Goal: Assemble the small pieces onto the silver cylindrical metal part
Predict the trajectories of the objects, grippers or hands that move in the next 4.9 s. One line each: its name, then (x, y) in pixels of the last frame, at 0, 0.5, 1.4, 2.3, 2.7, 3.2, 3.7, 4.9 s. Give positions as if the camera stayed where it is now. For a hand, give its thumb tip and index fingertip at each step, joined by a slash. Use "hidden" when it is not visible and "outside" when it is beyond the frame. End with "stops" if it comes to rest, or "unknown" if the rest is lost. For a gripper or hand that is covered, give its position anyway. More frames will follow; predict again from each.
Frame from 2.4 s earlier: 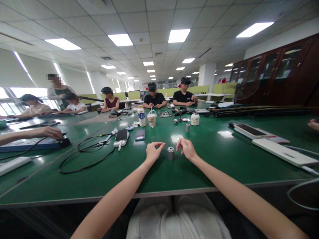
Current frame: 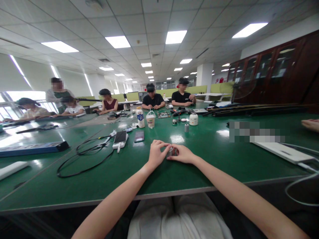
left hand: (170, 146)/(171, 145) (168, 148)/(171, 142) (157, 147)/(157, 144) (168, 145)/(168, 144) (169, 147)/(170, 144) stops

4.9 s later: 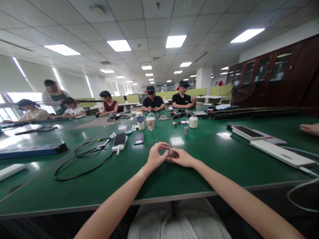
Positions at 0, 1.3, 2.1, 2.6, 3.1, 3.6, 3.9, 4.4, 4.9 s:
left hand: (168, 152)/(169, 147) (167, 148)/(165, 146) (167, 147)/(168, 147) (162, 147)/(168, 151) (169, 149)/(169, 148) (165, 146)/(164, 147) (161, 152)/(160, 150) (165, 147)/(164, 145) (169, 150)/(167, 147)

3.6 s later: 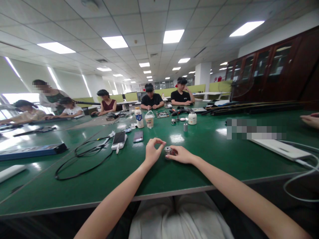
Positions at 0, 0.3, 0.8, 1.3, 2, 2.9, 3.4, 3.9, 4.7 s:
left hand: (164, 143)/(163, 144) (160, 149)/(160, 147) (164, 144)/(163, 142) (168, 147)/(166, 144) (168, 148)/(170, 142) (167, 149)/(169, 144) (167, 149)/(169, 144) (168, 149)/(169, 144) (161, 147)/(160, 143)

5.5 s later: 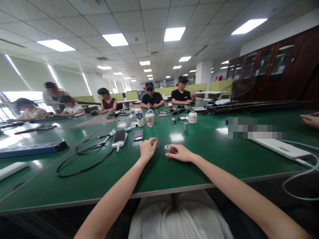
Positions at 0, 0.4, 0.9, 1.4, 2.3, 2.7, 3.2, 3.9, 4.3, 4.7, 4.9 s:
left hand: (157, 142)/(157, 140) (161, 148)/(159, 147) (160, 147)/(158, 147) (167, 144)/(167, 144) (168, 146)/(169, 146) (167, 146)/(169, 142) stops

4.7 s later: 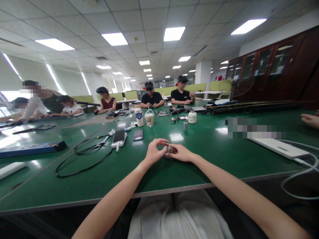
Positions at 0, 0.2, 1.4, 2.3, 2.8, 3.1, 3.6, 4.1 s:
left hand: (166, 148)/(169, 143) (166, 148)/(168, 143) (167, 147)/(169, 142) (167, 143)/(164, 136) (161, 147)/(160, 141) (166, 143)/(164, 138) (167, 144)/(164, 139) (168, 145)/(168, 139)

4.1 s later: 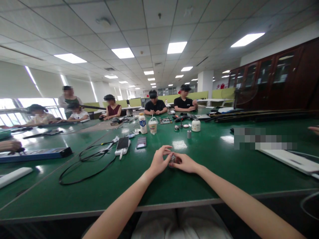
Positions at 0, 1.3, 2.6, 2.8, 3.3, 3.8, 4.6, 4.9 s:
left hand: (172, 154)/(172, 148) (172, 155)/(170, 146) (166, 151)/(164, 147) (162, 155)/(160, 150) (170, 152)/(167, 147) (173, 155)/(171, 150) (174, 165)/(175, 154) (174, 165)/(176, 158)
right hand: (170, 165)/(172, 162) (170, 165)/(172, 162) (170, 165)/(173, 163) (170, 165)/(174, 163) (170, 165)/(173, 163) (170, 165)/(172, 161) (174, 156)/(171, 155) (172, 156)/(170, 155)

